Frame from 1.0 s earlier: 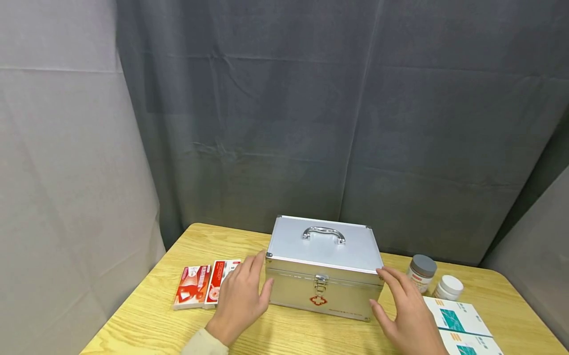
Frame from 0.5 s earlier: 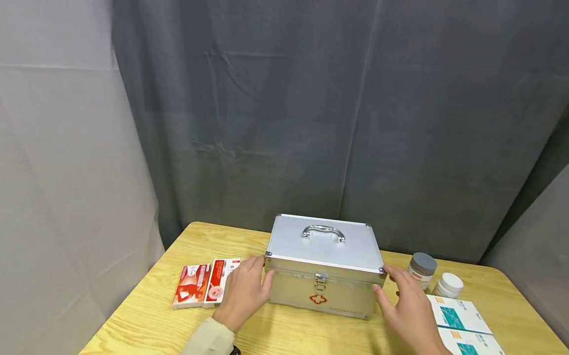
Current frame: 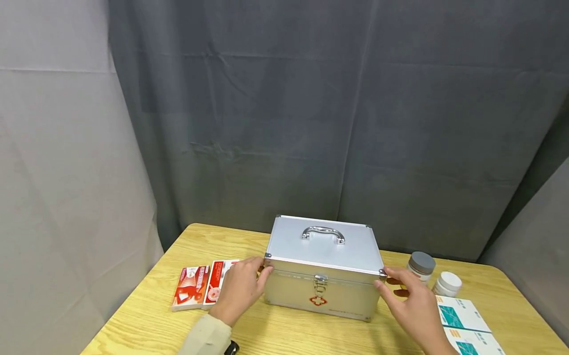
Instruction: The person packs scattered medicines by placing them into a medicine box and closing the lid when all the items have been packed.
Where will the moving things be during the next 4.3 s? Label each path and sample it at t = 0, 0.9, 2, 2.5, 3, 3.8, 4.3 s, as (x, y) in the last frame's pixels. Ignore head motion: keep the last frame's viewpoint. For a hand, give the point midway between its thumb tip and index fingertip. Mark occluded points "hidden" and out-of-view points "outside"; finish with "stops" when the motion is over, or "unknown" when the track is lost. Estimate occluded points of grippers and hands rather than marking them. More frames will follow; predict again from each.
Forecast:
left hand: (278, 267) (281, 267) (282, 270) (283, 269) (282, 266) (284, 256) (285, 249)
right hand: (384, 273) (388, 280) (390, 283) (390, 283) (391, 281) (394, 274) (395, 265)

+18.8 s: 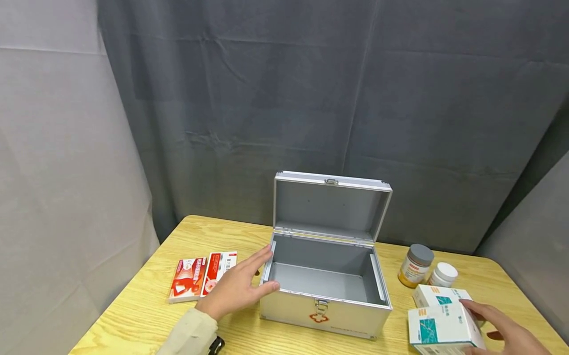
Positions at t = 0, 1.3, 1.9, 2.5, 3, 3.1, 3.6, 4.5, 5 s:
white and teal medicine carton: (444, 329) (440, 322) (437, 311) (435, 300) (429, 282) (427, 279) (416, 268) (375, 261) (361, 268)
right hand: (463, 317) (458, 307) (453, 301) (455, 291) (446, 274) (443, 272) (431, 260) (382, 251) (368, 261)

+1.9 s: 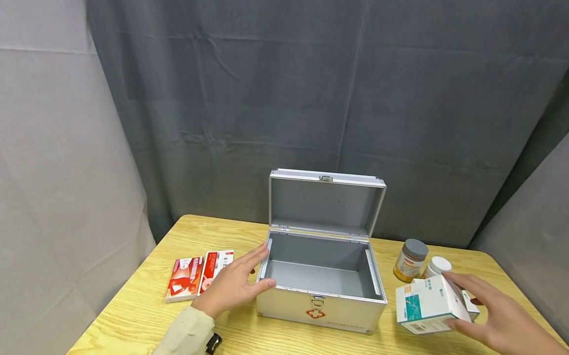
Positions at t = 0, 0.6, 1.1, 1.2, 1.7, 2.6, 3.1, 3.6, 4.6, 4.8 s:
white and teal medicine carton: (431, 305) (429, 293) (423, 276) (421, 273) (410, 263) (369, 257) (356, 264) (354, 269) (355, 275) (356, 275)
right hand: (446, 295) (448, 285) (439, 268) (436, 266) (424, 254) (376, 247) (363, 257) (357, 262) stops

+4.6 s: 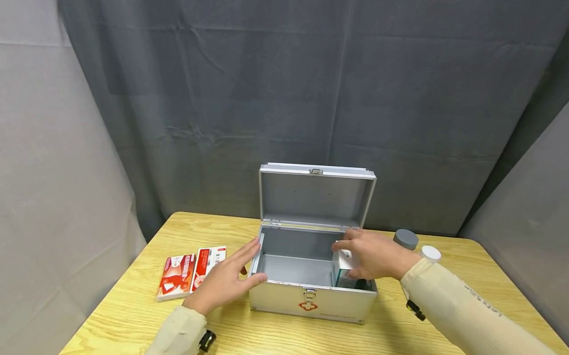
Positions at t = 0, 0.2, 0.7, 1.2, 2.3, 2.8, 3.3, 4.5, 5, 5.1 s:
right hand: (347, 259) (348, 259) (349, 256) (352, 248) (353, 251) (354, 250) (354, 254) (355, 255) (362, 249) (365, 248)

